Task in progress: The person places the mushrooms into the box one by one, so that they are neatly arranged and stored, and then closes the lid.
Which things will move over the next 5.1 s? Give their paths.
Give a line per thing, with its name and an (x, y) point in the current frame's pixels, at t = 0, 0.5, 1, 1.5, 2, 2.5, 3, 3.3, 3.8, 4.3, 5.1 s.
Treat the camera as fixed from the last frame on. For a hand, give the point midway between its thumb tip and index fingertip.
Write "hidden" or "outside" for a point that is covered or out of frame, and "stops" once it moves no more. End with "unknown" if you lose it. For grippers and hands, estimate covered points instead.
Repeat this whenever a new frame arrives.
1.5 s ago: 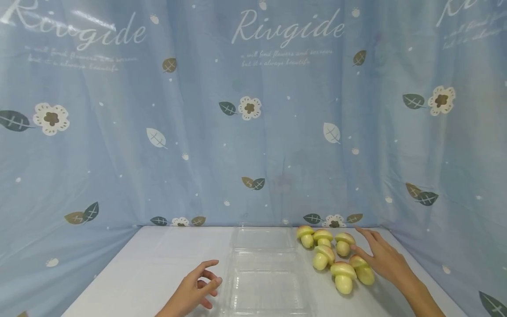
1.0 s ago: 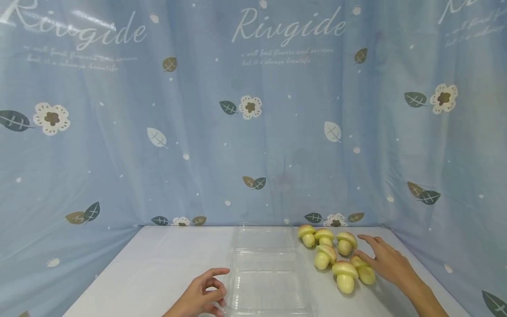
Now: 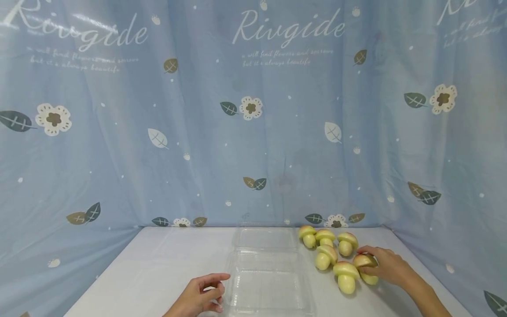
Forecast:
yellow toy mushroom with pink-tipped cap: (366, 269) (367, 267) (365, 256) (357, 251) (339, 241) (319, 238) (302, 238) (292, 240) (279, 244) (264, 248) (252, 258)
right hand: (359, 264) (359, 265) (359, 251) (351, 244) (335, 234) (314, 232) (296, 234) (285, 235) (271, 240) (255, 244) (243, 257)

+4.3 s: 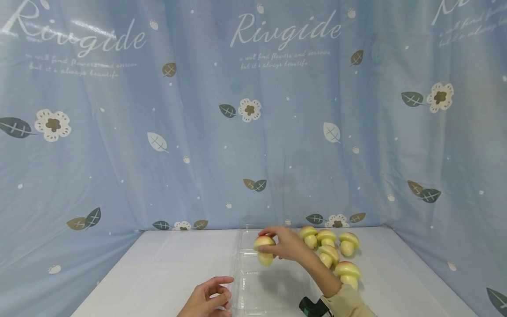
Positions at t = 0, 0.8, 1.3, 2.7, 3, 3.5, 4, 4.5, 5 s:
yellow toy mushroom with pink-tipped cap: (265, 249) (253, 260) (248, 268) (249, 276) stops
right hand: (256, 246) (244, 258) (240, 266) (247, 273) (248, 272) (249, 268) (264, 259) (284, 259) (308, 257)

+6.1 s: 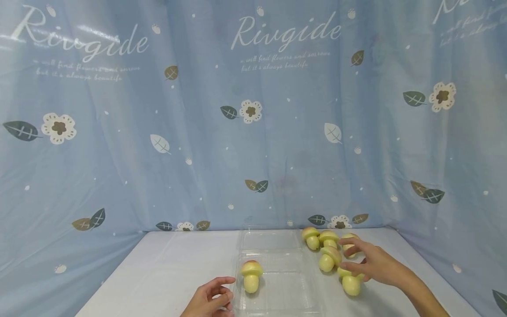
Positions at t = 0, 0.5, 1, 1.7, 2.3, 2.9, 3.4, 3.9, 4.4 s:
left hand: (231, 289) (231, 290) (231, 290) (230, 291) (230, 290) (230, 290) (230, 289) (230, 288) (231, 276)
right hand: (341, 255) (349, 256) (353, 263) (351, 272) (347, 274) (348, 274) (347, 273) (350, 272) (350, 269)

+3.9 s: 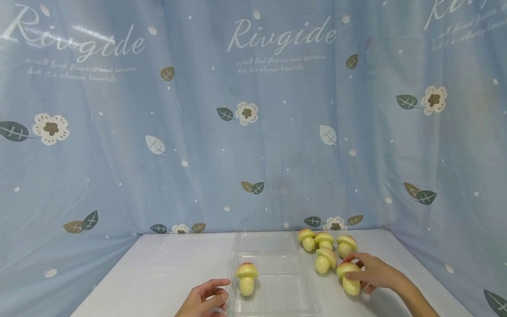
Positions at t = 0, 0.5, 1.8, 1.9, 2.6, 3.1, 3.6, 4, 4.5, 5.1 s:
yellow toy mushroom with pink-tipped cap: (349, 277) (350, 275) (337, 255) (334, 254) (311, 248) (299, 246) (289, 250) (284, 255) (276, 264) (267, 270)
left hand: (226, 291) (227, 278) stops
right hand: (345, 273) (345, 270) (332, 250) (330, 248) (306, 243) (295, 241) (283, 245) (278, 250) (269, 261) (261, 267)

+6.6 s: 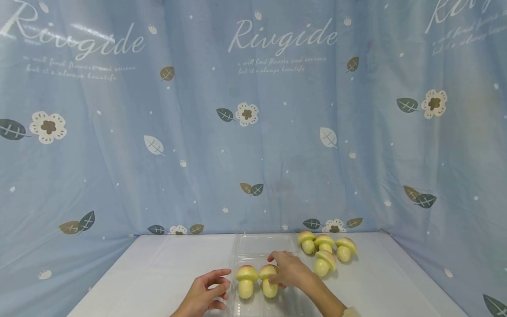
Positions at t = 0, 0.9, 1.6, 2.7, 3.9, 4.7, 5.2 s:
right hand: (267, 275) (285, 257) (310, 250) (318, 250) (323, 256) stops

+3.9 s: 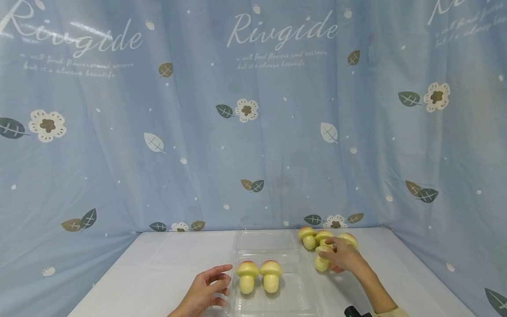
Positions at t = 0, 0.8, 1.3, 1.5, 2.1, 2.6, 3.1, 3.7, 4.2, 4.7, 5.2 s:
yellow toy mushroom with pink-tipped cap: (323, 258) (323, 258) (323, 258) (324, 259) (324, 258) (324, 256) (323, 254) (321, 251) (319, 250) (314, 251) (309, 253)
right hand: (323, 251) (324, 252) (323, 252) (323, 253) (323, 253) (323, 251) (320, 248) (317, 246) (314, 244) (308, 246) (303, 248)

